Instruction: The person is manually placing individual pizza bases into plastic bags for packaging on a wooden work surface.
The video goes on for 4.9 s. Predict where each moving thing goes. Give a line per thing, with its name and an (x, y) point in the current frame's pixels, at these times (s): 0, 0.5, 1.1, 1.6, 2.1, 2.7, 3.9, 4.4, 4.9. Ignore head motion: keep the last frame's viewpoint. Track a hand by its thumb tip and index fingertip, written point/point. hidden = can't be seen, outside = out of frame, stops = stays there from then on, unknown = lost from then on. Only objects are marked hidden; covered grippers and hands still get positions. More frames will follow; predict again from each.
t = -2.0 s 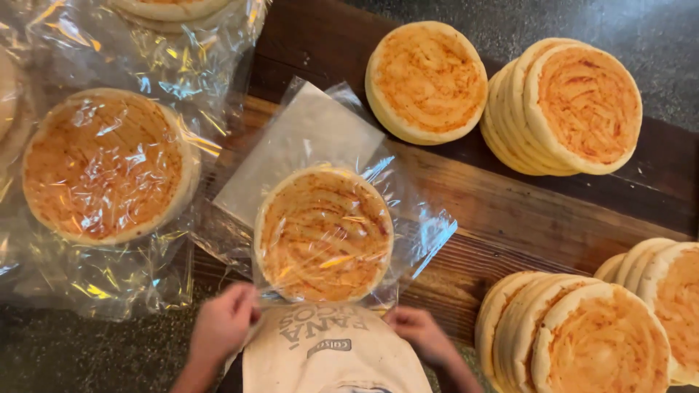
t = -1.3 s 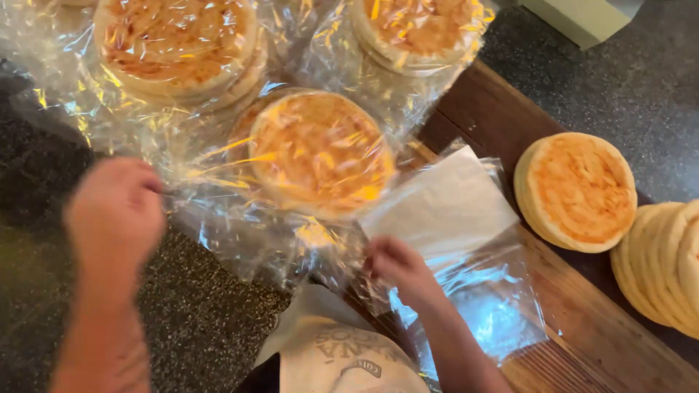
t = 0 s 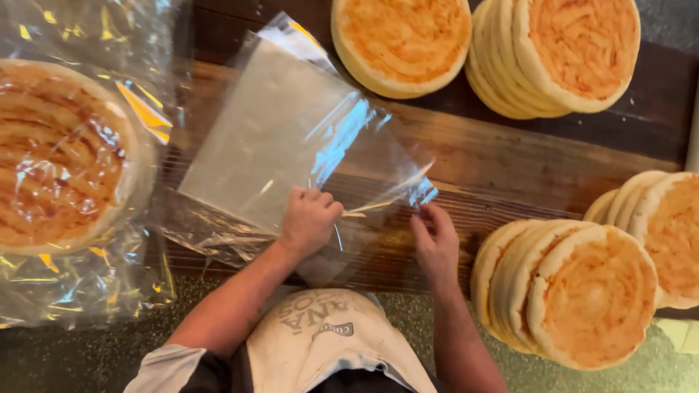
sauced pizza base: (404, 31) (404, 31) (404, 31) (404, 31) (404, 31) (404, 31) (344, 270) (302, 246) (313, 225)
clear plastic bag: (355, 186) (355, 184) (357, 195) (357, 188) (336, 163) (301, 157) (299, 149) (314, 139) (315, 215)
left hand: (339, 215)/(333, 214) (349, 232)/(345, 217) (330, 184)/(329, 187) (302, 164)/(303, 166) (310, 189)/(317, 185) (261, 185)/(259, 186) (301, 165)/(308, 164) (274, 188)/(279, 187) (236, 281)/(231, 291)
right hand: (412, 219)/(419, 206) (365, 211)/(364, 214) (366, 229)/(365, 249) (363, 229)/(360, 246) (369, 205)/(370, 201) (344, 225)/(354, 206) (415, 255)/(423, 233) (376, 203)/(381, 202) (380, 302)/(380, 307)

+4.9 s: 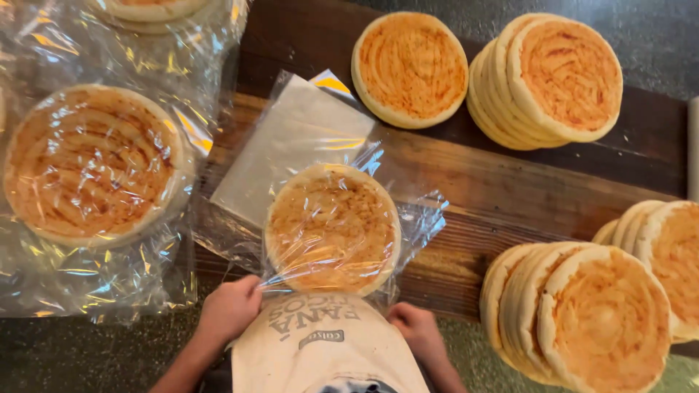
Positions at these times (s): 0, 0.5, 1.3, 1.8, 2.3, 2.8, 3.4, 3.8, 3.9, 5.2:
sauced pizza base: (332, 233) (19, 112) (88, 160) (100, 156) stops
clear plastic bag: (331, 231) (133, 164) (98, 199) (104, 192) stops
clear plastic bag: (415, 224) (415, 224) (366, 218) (376, 197) (385, 196) (386, 199) (388, 195) (375, 178) (374, 175) (301, 149)
left hand: (258, 283)/(252, 292) outside (120, 250)/(114, 196) (362, 246)/(360, 229) (365, 228)/(362, 228) (362, 217)/(360, 219) (366, 228)/(366, 223) (342, 136)/(345, 135) (361, 147)/(366, 144) (238, 182)/(236, 142)
right hand: (392, 314)/(392, 320) (313, 237)/(317, 222) (290, 212)/(304, 184) (395, 207)/(404, 190) (399, 233)/(396, 237) (398, 233)/(408, 246) (373, 211)/(374, 226) (367, 225)/(381, 213) (359, 209)/(385, 186) (437, 103)/(464, 111)

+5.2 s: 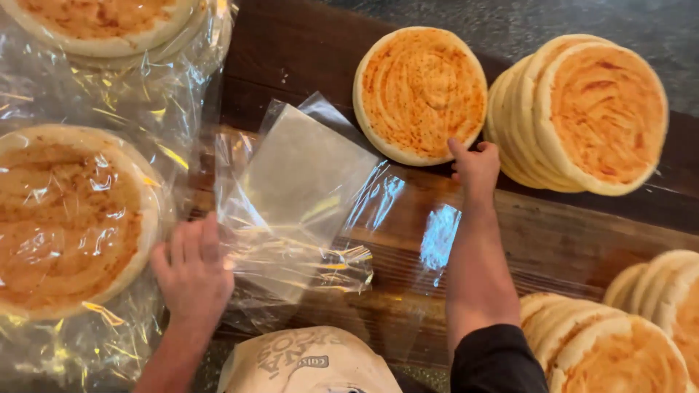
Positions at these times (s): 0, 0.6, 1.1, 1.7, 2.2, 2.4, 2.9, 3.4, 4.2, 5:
sauced pizza base: (422, 95) (523, 217) (338, 306) (323, 305) (323, 305) (323, 305) (323, 305) (323, 305) outside (62, 200)
clear plastic bag: (289, 224) (310, 197) (317, 178) (317, 175) (305, 176) (301, 178) (309, 177) (321, 217) (63, 257) (77, 234)
clear plastic bag: (410, 235) (410, 235) (410, 235) (410, 235) (410, 235) (410, 235) (410, 235) (410, 235) (410, 235) (381, 263)
left hand: (220, 251)/(214, 215) (285, 248)/(299, 236) (288, 247)/(296, 243) (271, 243)/(275, 247) (256, 249)/(260, 246) (264, 248)/(267, 246) (265, 259)/(248, 256) (257, 313)/(251, 314) outside (129, 311)/(97, 262)
right hand: (449, 141)/(479, 147) (566, 293)/(615, 270) (393, 342)/(404, 320) (407, 230)/(407, 227) (401, 233)/(399, 229) (374, 233)/(375, 227) (381, 233)/(389, 213) (395, 297)/(397, 283) outside (328, 264)/(354, 236)

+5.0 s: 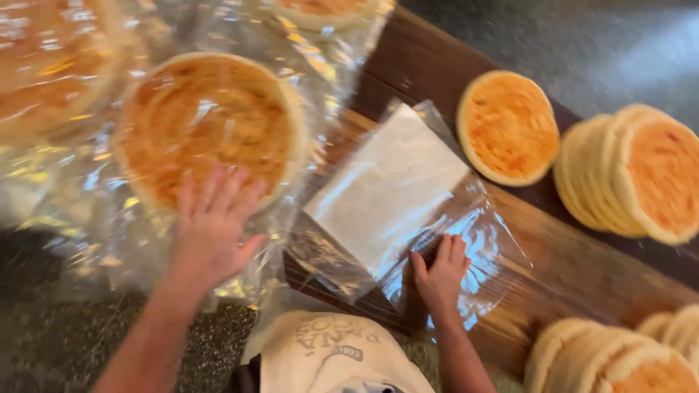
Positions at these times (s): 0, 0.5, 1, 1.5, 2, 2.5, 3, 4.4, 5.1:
sauced pizza base: (508, 128) (508, 128) (508, 128) (508, 128) (508, 128) (508, 128) (508, 128) (498, 127) (567, 328)
clear plastic bag: (197, 169) (211, 171) stops
clear plastic bag: (464, 257) (441, 241) (433, 239) (434, 245) (449, 241) (436, 240) (420, 229) (356, 240) (404, 176)
left hand: (264, 240)/(267, 186) (443, 272)/(442, 264) (460, 277)/(458, 268) (438, 232)/(440, 234) (477, 286)/(443, 255) (460, 217)/(461, 221) (412, 226)/(418, 226) (360, 286)/(366, 253) (420, 232)/(416, 229)
right hand: (411, 249)/(441, 229) (493, 293)/(499, 283) (461, 271)/(459, 273) (462, 271)/(460, 294) (467, 287)/(458, 292) (451, 299)/(447, 302) (476, 293)/(484, 303) (528, 127)/(565, 112) (612, 372)/(643, 352)

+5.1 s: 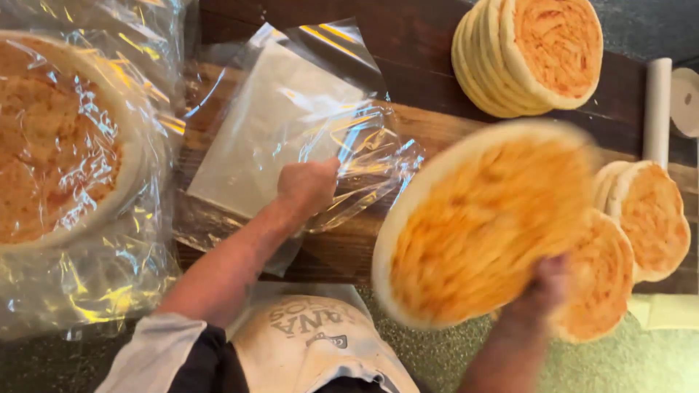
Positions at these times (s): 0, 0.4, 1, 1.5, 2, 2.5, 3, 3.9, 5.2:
sauced pizza base: (486, 224) (346, 238) (344, 236) (263, 201) outside (38, 134) (11, 145) stops
clear plastic bag: (317, 126) (310, 114) (325, 158) (375, 177) (87, 146) (83, 187) (79, 207) stops
clear plastic bag: (399, 169) (399, 169) (399, 169) (399, 169) (399, 169) (399, 169) (418, 177) (434, 182) (378, 159)
pack of plastic bags: (273, 142) (273, 142) (273, 142) (273, 142) (273, 142) (273, 142) (292, 145) (324, 145) (324, 145)
left hand: (332, 177)/(328, 176) (324, 182)/(324, 185) (279, 236)/(266, 235) (281, 144)/(289, 152) outside (70, 229)/(26, 200) (262, 183)/(239, 149) (433, 239)/(426, 238) (410, 168)/(421, 158)
right hand: (536, 251)/(560, 222) (392, 276)/(402, 270) (409, 229)/(415, 232) (545, 215)/(539, 204) (282, 310)/(250, 289) (190, 196)/(188, 159) (403, 208)/(442, 198) (454, 249)/(441, 248) (413, 253)/(427, 243)

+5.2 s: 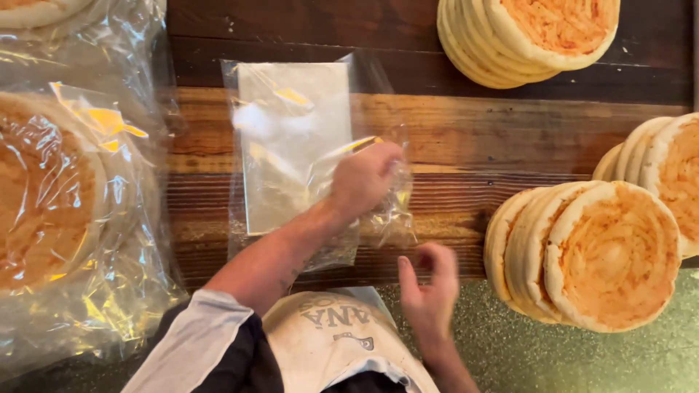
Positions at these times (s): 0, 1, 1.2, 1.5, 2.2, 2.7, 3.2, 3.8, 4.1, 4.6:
sauced pizza base: (614, 255) (614, 255) (607, 257) (647, 274) (379, 236) (386, 222) (360, 77) (238, 21) stops
clear plastic bag: (355, 164) (367, 135) (394, 131) (387, 142) (376, 125) (398, 203) (387, 26) (231, 52) stops
pack of plastic bags: (295, 153) (295, 153) (295, 153) (295, 153) (295, 153) (295, 153) (295, 153) (293, 162) (339, 169) (396, 135)
left hand: (387, 169)/(397, 157) (367, 190)/(360, 188) (386, 195)/(376, 192) (384, 193)/(379, 190) (369, 198)/(373, 189) (321, 278)/(319, 282) outside (238, 173)/(214, 163) (300, 210)/(293, 211) (398, 253)/(404, 214)
right hand: (398, 257)/(412, 246) (563, 238)/(590, 246) (637, 262)/(666, 270) outside (434, 218)/(466, 200) (454, 294)/(459, 302) outside (332, 161)/(349, 146) (376, 206)/(385, 210) (459, 211)/(463, 222)

